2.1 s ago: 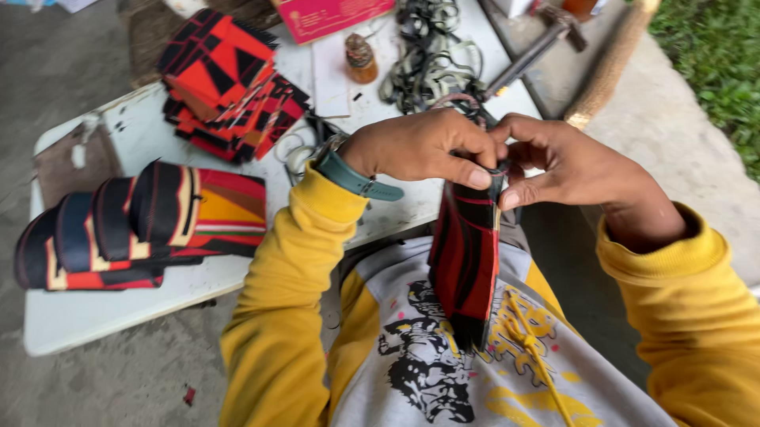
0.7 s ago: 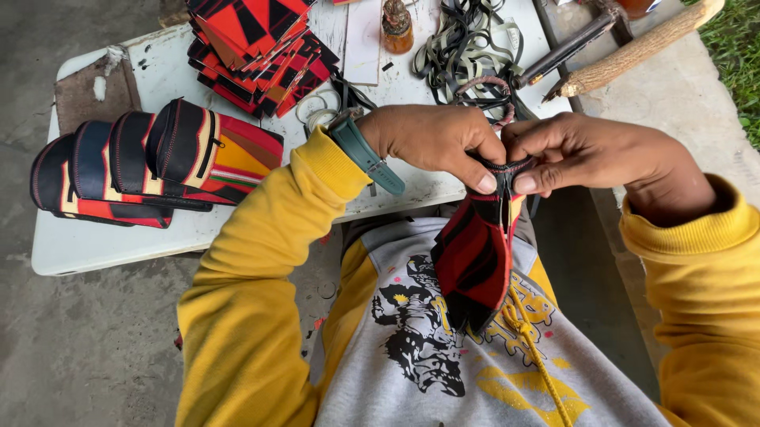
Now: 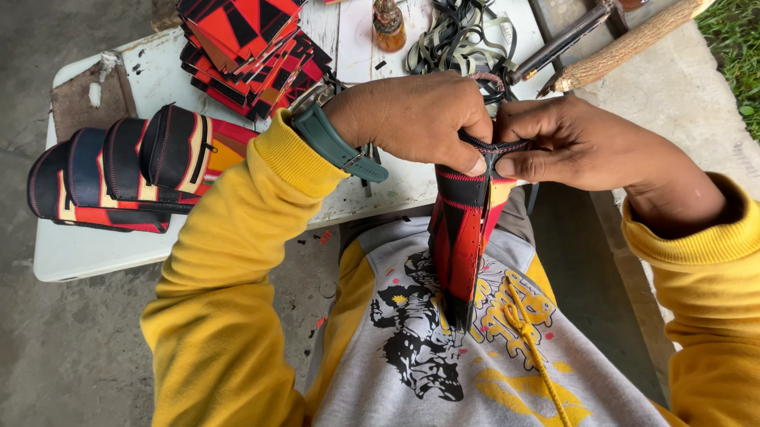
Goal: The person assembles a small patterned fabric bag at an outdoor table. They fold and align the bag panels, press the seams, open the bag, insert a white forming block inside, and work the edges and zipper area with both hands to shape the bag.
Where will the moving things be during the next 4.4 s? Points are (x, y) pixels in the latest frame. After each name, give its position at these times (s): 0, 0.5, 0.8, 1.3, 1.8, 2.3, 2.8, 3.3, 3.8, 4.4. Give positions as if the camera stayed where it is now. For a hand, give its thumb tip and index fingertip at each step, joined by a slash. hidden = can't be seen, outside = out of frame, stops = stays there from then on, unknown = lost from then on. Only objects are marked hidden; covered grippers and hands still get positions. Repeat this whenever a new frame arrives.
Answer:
red and black patchwork bag: (465, 235) (464, 234) (463, 234) (463, 231) (510, 88) (461, 134) (456, 146) (448, 151) (448, 167) (459, 176)
left hand: (471, 169)/(455, 156) (463, 191)/(472, 167) (459, 190)/(464, 165) (465, 178)/(454, 149) (434, 164)/(435, 126) (458, 236)/(457, 213) (461, 166)/(441, 131) (449, 167)/(449, 142) (447, 170)/(447, 169) (458, 218)/(459, 166)
right hand: (506, 173)/(501, 169) (507, 189)/(492, 180) (498, 195)/(480, 183) (491, 186)/(476, 164) (549, 173)/(553, 92) (470, 164)/(470, 138) (481, 157)/(470, 162) (450, 193)/(448, 168) (461, 168)/(452, 172) (482, 158)/(523, 101)

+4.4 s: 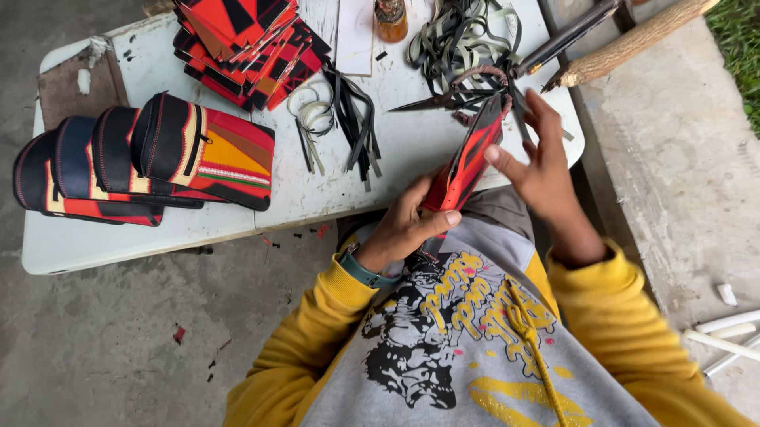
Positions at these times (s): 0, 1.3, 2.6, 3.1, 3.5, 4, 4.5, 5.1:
red and black patchwork bag: (461, 172) (446, 77) (523, 156) (540, 203) (551, 186) (441, 58) (464, 153) (451, 211)
left hand: (459, 215)/(460, 161) (435, 151)/(413, 94) (463, 152)/(462, 71) (488, 184)/(479, 156) (492, 144)/(494, 133) (379, 11)/(379, 3) (444, 86)/(447, 76) (465, 161)/(451, 139)
right hand: (484, 154)/(528, 96) (502, 152)/(499, 120) (503, 98)/(473, 60) (511, 147)/(486, 114) (524, 119)/(504, 87) (634, 169)/(604, 149) unknown

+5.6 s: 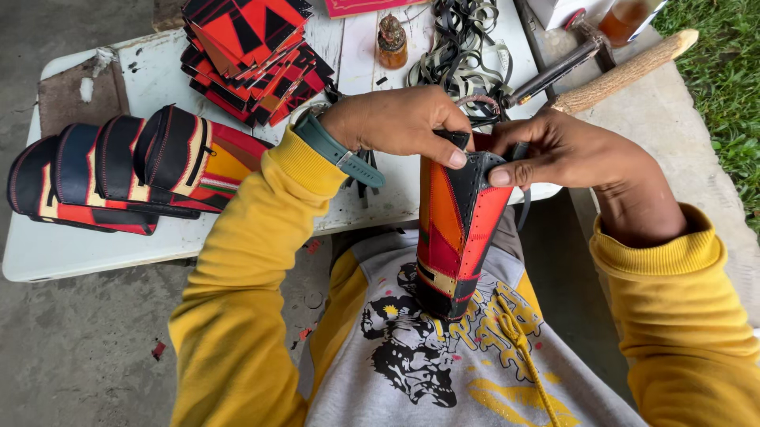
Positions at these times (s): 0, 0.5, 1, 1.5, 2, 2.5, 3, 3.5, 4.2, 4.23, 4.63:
red and black patchwork bag: (457, 231) (457, 234) (450, 231) (454, 235) (451, 231) (436, 220) (474, 130) (514, 199) (492, 249) (490, 251) (495, 263)
left hand: (458, 164)/(455, 162) (462, 164)/(450, 161) (462, 202)/(451, 182) (460, 215)/(468, 197) (456, 209)/(474, 191) (453, 198)/(460, 180) (413, 225)/(412, 223) (428, 249)/(431, 238) (495, 158)/(482, 159) (497, 161)/(491, 162) (516, 178)/(502, 172)
right hand: (499, 180)/(491, 174) (484, 183)/(487, 175) (480, 204)/(481, 130) (487, 221)/(505, 124) (472, 235)/(502, 125) (450, 240)/(455, 175) (547, 144)/(521, 129) (573, 120)/(555, 115) (521, 155)/(535, 161) (521, 160)/(532, 166) (530, 200)/(526, 174)

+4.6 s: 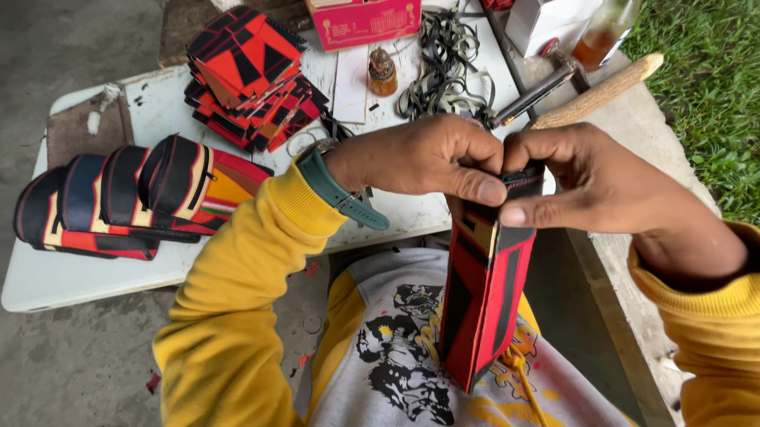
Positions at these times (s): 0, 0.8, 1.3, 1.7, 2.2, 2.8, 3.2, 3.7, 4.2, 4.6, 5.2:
red and black patchwork bag: (484, 275) (431, 258) (433, 257) (431, 251) (432, 253) (432, 91) (446, 134) (436, 171) (440, 193) (432, 209) (427, 227)
left hand: (497, 193)/(486, 188) (444, 217)/(436, 209) (439, 210)/(427, 205) (436, 206)/(430, 197) (426, 220)/(414, 201) (370, 131)/(363, 117) (461, 209)/(462, 195) (442, 162)/(403, 119) (443, 181)/(430, 174) (441, 183)/(427, 137) (440, 197)/(455, 170)
right hand: (514, 214)/(510, 189) (461, 227)/(461, 219) (466, 215)/(451, 213) (460, 204)/(453, 207) (447, 202)/(446, 203) (478, 174)/(499, 125) (470, 162)/(472, 137) (457, 182)/(451, 159) (457, 176)/(455, 182) (459, 197)/(464, 212) (453, 212)/(441, 153)

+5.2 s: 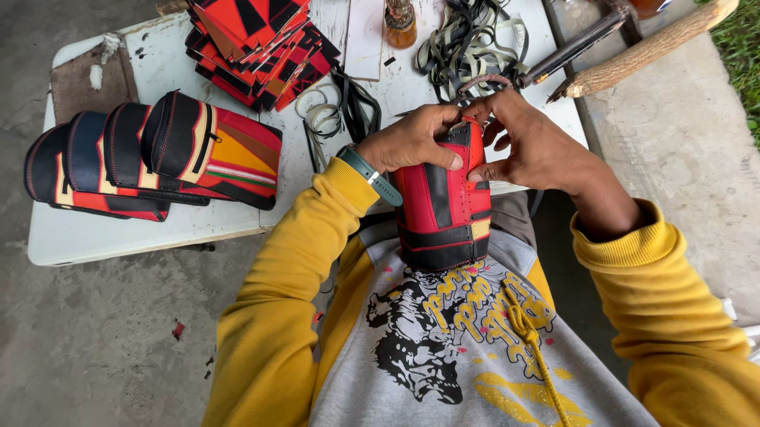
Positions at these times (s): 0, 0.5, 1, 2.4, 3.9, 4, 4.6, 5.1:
red and black patchwork bag: (444, 196) (442, 201) (447, 194) (451, 195) (455, 199) (454, 200) (455, 203) (458, 209)
left hand: (459, 164)/(478, 134) (455, 165)/(459, 142) (456, 159)/(472, 149) (450, 162)/(447, 154) (467, 147)/(466, 143) (466, 146)/(465, 143) (470, 147)/(468, 141) (465, 185)/(458, 155)
right hand: (472, 180)/(463, 114) (463, 180)/(475, 134) (478, 184)/(471, 103) (488, 157)/(483, 144) (492, 149)/(485, 140) (492, 148)/(485, 139) (490, 150)/(483, 139) (502, 166)/(492, 152)

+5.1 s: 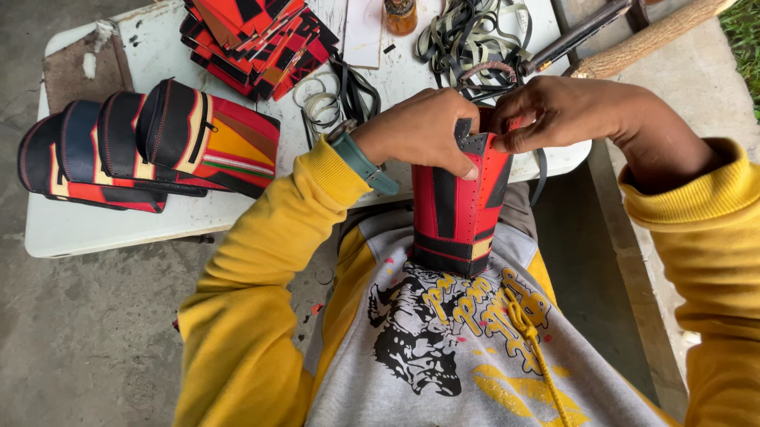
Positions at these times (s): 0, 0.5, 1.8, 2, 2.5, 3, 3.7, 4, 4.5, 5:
red and black patchwork bag: (458, 199) (439, 187) (504, 50) (477, 62) (476, 69) stops
thin curled gray strip: hidden hidden hidden hidden (326, 99) (322, 83) (418, 71) (272, 41) (348, 149) (345, 161)
thin curled gray strip: hidden hidden hidden hidden hidden (330, 115) (396, 115) (393, 112) (398, 112) (405, 121)
left hand: (466, 174)/(459, 144) (449, 176)/(447, 151) (311, 114)/(305, 113) (314, 109)/(309, 113) (322, 78)/(318, 79) (310, 51)/(308, 47) (404, 62)/(402, 70) (277, 60)/(283, 65) (333, 141)/(328, 142) (328, 163)/(324, 165)
right hand: (504, 155)/(493, 141) (492, 167)/(500, 111) (569, 60)/(558, 59) (530, 60)/(520, 60) (518, 86)/(532, 63) (334, 106)/(336, 39) (441, 82)/(428, 70) (386, 70)/(368, 63) (393, 74)/(381, 65) (406, 102)/(389, 97)

